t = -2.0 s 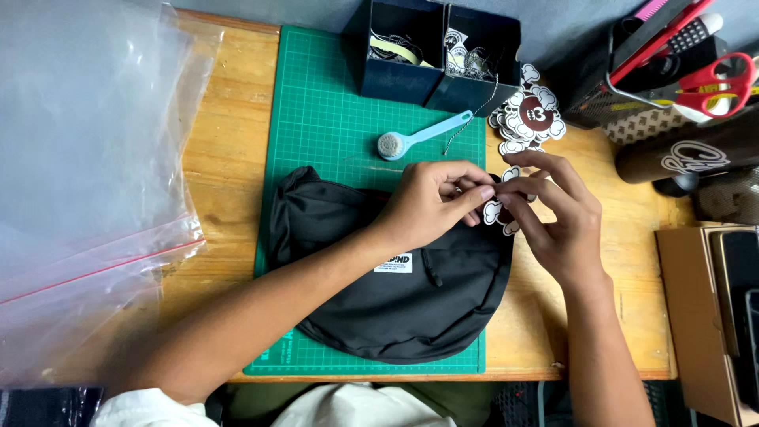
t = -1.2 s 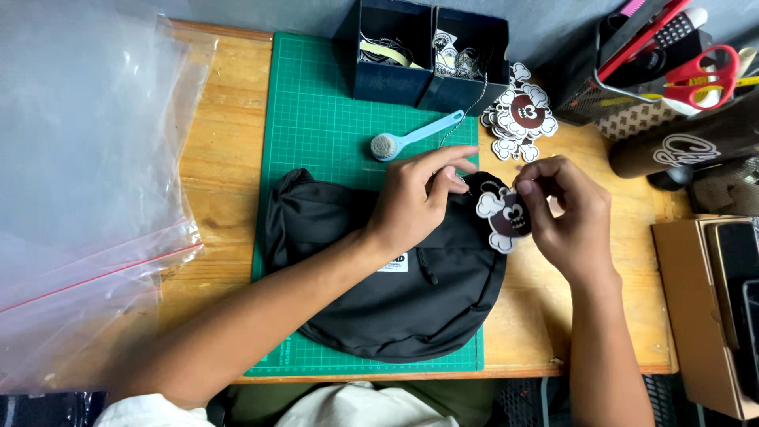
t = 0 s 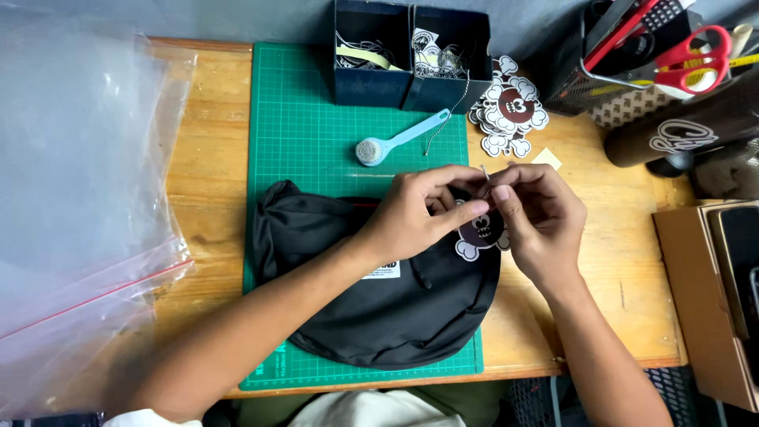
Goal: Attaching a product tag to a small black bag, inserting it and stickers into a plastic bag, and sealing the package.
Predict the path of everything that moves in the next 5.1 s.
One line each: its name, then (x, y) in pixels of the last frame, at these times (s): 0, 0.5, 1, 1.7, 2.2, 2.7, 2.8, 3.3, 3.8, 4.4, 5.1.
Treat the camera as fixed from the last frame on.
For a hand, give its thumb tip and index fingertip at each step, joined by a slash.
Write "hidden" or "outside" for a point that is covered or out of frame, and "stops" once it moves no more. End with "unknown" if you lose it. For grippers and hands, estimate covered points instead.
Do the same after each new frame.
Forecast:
left hand: (481, 205)/(487, 177) (481, 203)/(485, 203) (479, 199)/(485, 202) (474, 202)/(470, 213) (480, 198)/(480, 206) (474, 203)/(467, 213) (472, 202)/(466, 213) (475, 198)/(482, 191) (477, 192)/(483, 194) (465, 195)/(456, 195) (455, 185)/(457, 190)
right hand: (501, 186)/(500, 185) (503, 184)/(506, 183) (505, 183)/(507, 181) (486, 198)/(485, 188) (494, 190)/(492, 192) (500, 192)/(488, 190) (493, 196)/(484, 186) (492, 197)/(490, 198) (482, 189)/(492, 169) (473, 192)/(479, 174) (467, 193)/(471, 186)

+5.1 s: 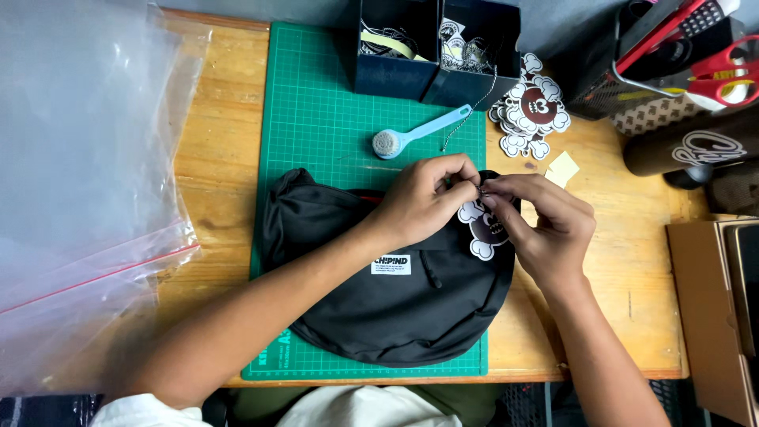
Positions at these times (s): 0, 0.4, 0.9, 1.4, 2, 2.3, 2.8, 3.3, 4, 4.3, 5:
left hand: (476, 185)/(477, 190) (479, 187)/(482, 186) (478, 187)/(484, 183) (505, 206)/(512, 193) (491, 181)/(502, 181) (487, 190)/(497, 187) (497, 201)/(494, 196) (486, 218)/(497, 200) (510, 203)/(508, 211) (507, 207)/(505, 212) (498, 204)/(501, 174)
right hand: (488, 194)/(493, 187) (488, 186)/(490, 187) (485, 190)/(491, 185) (515, 191)/(519, 186) (513, 180)/(515, 178) (500, 188)/(503, 182) (509, 189)/(509, 187) (536, 199)/(544, 192) (520, 199)/(528, 170) (509, 203)/(513, 198) (506, 188)/(514, 192)

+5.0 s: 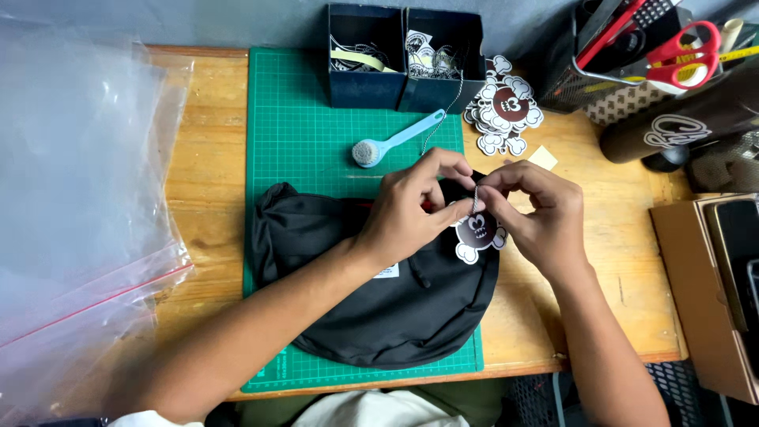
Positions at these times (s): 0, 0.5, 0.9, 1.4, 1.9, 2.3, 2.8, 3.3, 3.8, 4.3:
left hand: (472, 202)/(471, 173) (473, 207)/(461, 209) (464, 188)/(462, 196) (461, 185)/(466, 189) (462, 190)/(469, 187) (459, 194)/(465, 186) (455, 183)/(472, 180) (464, 193)/(470, 178) (454, 183)/(463, 174) (462, 204)/(468, 158)
right hand: (480, 186)/(487, 189) (470, 199)/(480, 203) (467, 194)/(474, 199) (467, 187)/(470, 188) (470, 187)/(471, 190) (465, 186)/(477, 185) (473, 187)/(480, 195) (473, 190)/(477, 192) (464, 192)/(472, 192) (472, 183)/(480, 187)

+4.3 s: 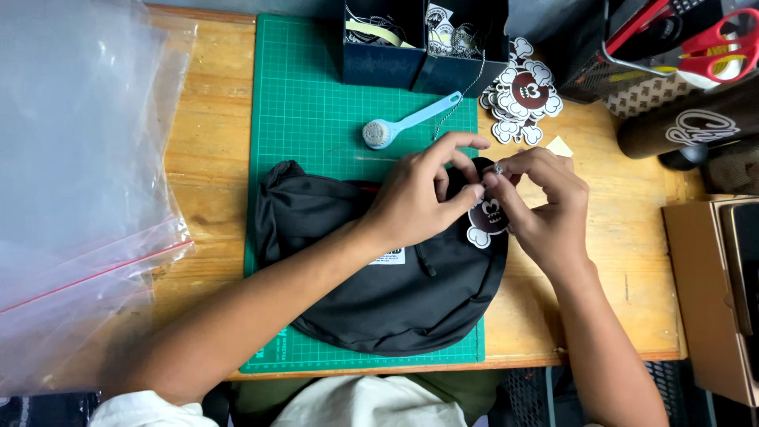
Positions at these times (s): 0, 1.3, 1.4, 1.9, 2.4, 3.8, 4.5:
small black bag: (383, 263) (383, 263) (383, 263) (383, 263) (383, 263) (383, 263) (396, 298)
skull-and-crossbones tag with ball chain: (487, 213) (482, 227) (482, 227) (482, 227) (482, 227) (482, 227) (481, 273)
clear plastic zip bag with red seal: (83, 164) (83, 164) (83, 164) (48, 132) (120, 155) (159, 174) (134, 171)
left hand: (476, 192)/(487, 144) (196, 425)/outside (111, 400)/(109, 405) outside (64, 327)/(64, 323) (139, 317)/(177, 302) (189, 280)/(203, 230)
right hand: (489, 171)/(497, 175) (328, 250)/(321, 245) (206, 297)/(214, 289) (120, 242)/(116, 237) (213, 250)/(215, 255) (317, 224)/(327, 223) (345, 275)/(365, 279)

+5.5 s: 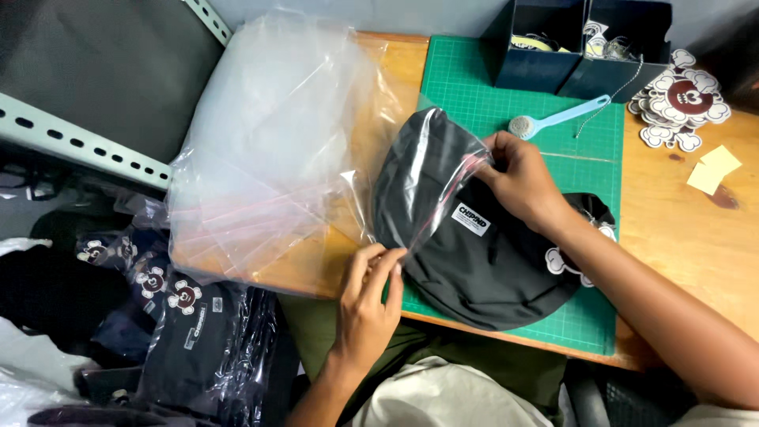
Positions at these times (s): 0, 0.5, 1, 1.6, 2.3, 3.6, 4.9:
small black bag: (477, 227) (477, 227) (477, 227) (457, 225) (446, 221) (427, 185) (404, 166)
skull-and-crossbones tag with ball chain: (578, 254) (578, 254) (578, 254) (545, 232) (543, 233) (501, 180) (472, 162)
clear plastic zip bag with red seal: (362, 168) (373, 168) (371, 172) (374, 165) (382, 161) (373, 157) (404, 169)
left hand: (394, 267)/(405, 251) (408, 269)/(413, 263) (426, 275)/(419, 254) (427, 233)/(436, 226) (461, 218)/(464, 207) (379, 267)/(440, 200) (453, 287)/(522, 227)
right hand: (466, 159)/(475, 160) (466, 174)/(501, 169) (593, 251)/(590, 194) (543, 229)/(533, 201) (536, 228)/(519, 190) (498, 199)/(490, 196) (497, 162)/(441, 169)

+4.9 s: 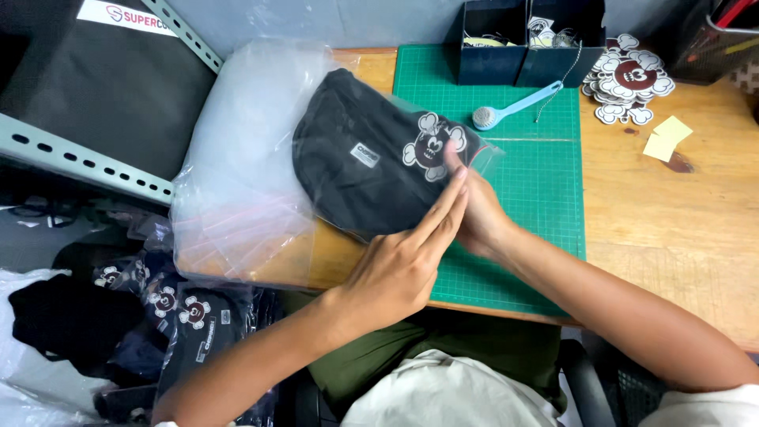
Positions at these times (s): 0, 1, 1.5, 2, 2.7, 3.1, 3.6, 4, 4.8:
small black bag: (377, 158) (390, 176) stops
skull-and-crossbones tag with ball chain: (434, 147) (457, 158) stops
clear plastic zip bag with red seal: (374, 158) (401, 178) stops
light blue spoon-shaped tool: (511, 109) (511, 109) (538, 116) (487, 223) (480, 237) (493, 229) (477, 271) (491, 242) (441, 240)
left hand: (420, 255)/(470, 191) (451, 273)/(460, 270) (435, 283)/(438, 275) (416, 272)/(427, 248) (452, 289)/(442, 275) (444, 310)/(441, 281) (447, 304)/(441, 270) (468, 318)/(454, 263) (476, 329)/(463, 275)
right hand: (447, 141)/(407, 156) (536, 111)/(516, 85) (570, 127)/(565, 129) (517, 217)/(508, 224) (523, 241)/(500, 232) (531, 229)/(515, 223) (513, 267)/(499, 266) (525, 235)/(513, 231) (453, 221)/(446, 224)

